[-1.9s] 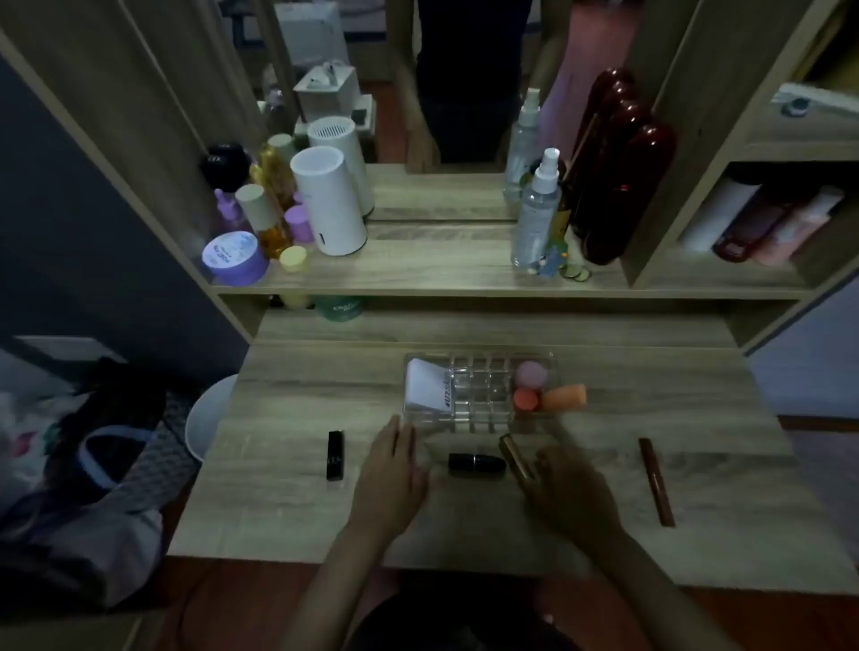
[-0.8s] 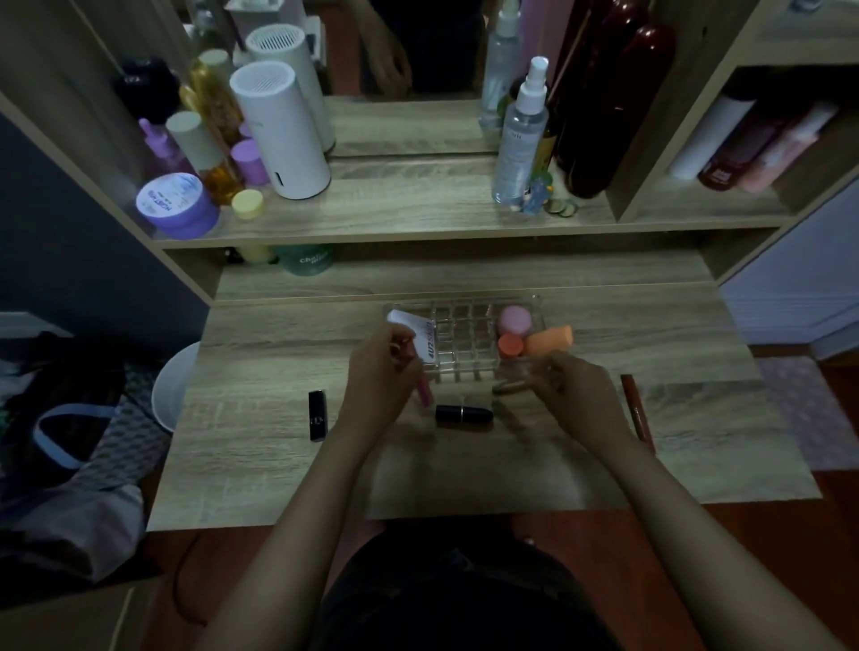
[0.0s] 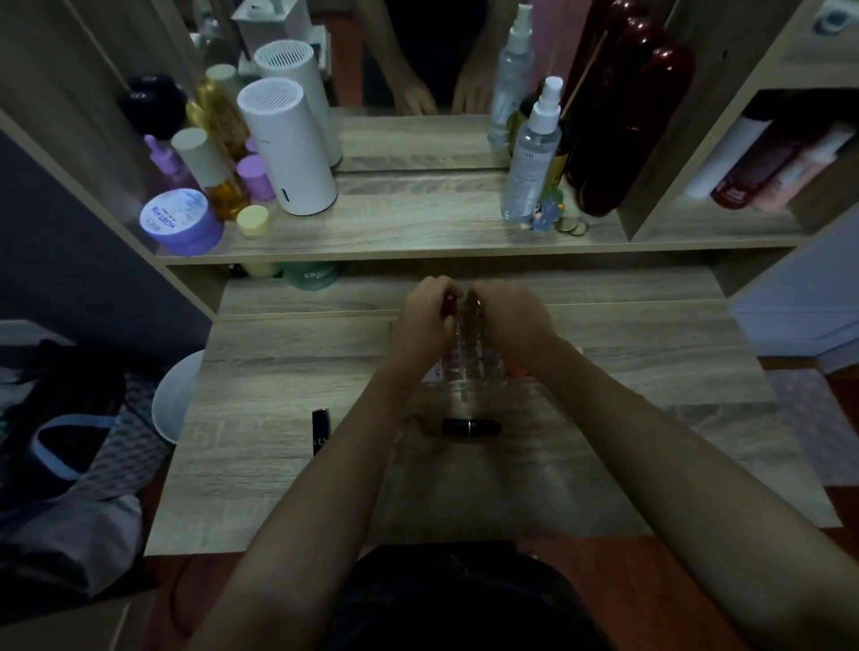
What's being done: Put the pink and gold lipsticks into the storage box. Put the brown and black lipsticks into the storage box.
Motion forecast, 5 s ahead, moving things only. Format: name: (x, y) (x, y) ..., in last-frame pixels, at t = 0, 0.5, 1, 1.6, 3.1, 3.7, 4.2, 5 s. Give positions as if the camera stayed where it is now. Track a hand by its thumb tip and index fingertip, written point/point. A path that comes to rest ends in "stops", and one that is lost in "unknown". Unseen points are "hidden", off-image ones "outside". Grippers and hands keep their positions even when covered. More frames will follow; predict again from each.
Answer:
slim brown lipstick: hidden hidden hidden (649, 433) (498, 321) (494, 323) (496, 316) (496, 316)
square black lipstick with silver end: (321, 430) (321, 430) (321, 430) (321, 430) hidden (323, 429) (374, 364) (443, 335)
rounded black lipstick: (471, 427) (471, 427) (471, 427) (471, 427) (471, 427) (471, 427) (471, 427) (482, 388)
left hand: (450, 311)/(459, 300) (450, 324)/(461, 301) (416, 329)/(411, 301) (393, 339)/(387, 316) (349, 404)/(354, 392) (334, 431)/(317, 405) (374, 366)/(363, 346) (442, 341)/(439, 326)
right hand: (473, 308)/(472, 305) (472, 307)/(474, 299) (531, 328)/(538, 305) (627, 412)/(641, 385) (502, 316)/(497, 299) (493, 315)/(491, 299) (488, 355)/(491, 353) (498, 388)/(492, 377)

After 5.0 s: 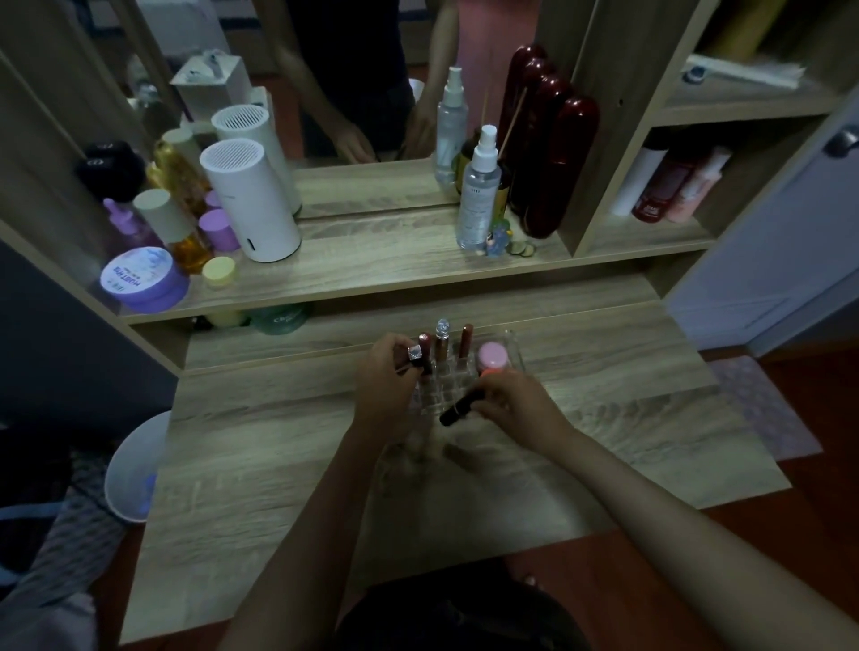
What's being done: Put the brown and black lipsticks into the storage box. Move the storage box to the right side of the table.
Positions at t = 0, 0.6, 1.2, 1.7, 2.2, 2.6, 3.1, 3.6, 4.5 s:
rounded black lipstick: (462, 407) (450, 363) (446, 364) stops
left hand: (418, 366)/(414, 352) (424, 378)/(428, 359) (421, 384)/(423, 368) (446, 335)/(442, 315) (446, 330)/(444, 316) (438, 338)/(438, 315) (417, 348)/(416, 333) (408, 351)/(411, 329) (360, 360)/(360, 347)
right hand: (477, 404)/(470, 395) (456, 359)/(450, 351) (454, 363)/(448, 357) (468, 328)/(457, 327) (471, 324)/(463, 320) (471, 327)/(461, 320) (516, 371)/(524, 361) (518, 391)/(525, 380) (530, 347)/(533, 331)

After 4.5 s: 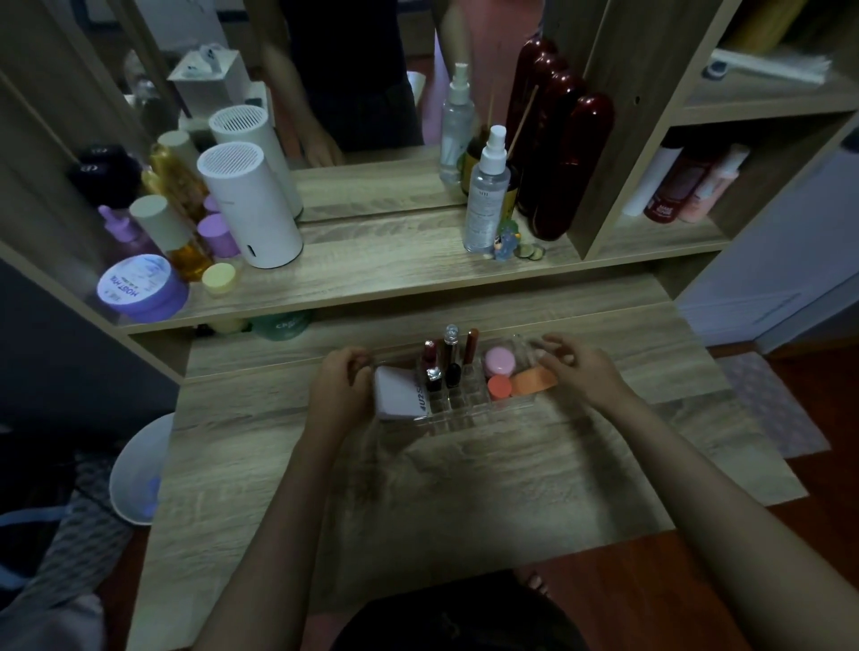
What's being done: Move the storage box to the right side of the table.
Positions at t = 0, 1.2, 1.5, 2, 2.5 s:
clear plastic storage box: (456, 384) (457, 385) (459, 384) (522, 372) (605, 358)
left hand: (365, 368)/(365, 354) (370, 403)/(383, 403) (370, 402)/(376, 398) (432, 385)/(438, 380) (520, 372)/(523, 371)
right hand: (539, 353)/(542, 336) (531, 351)/(533, 361) (535, 351)/(531, 361) (604, 335)/(595, 348) (680, 322)/(673, 335)

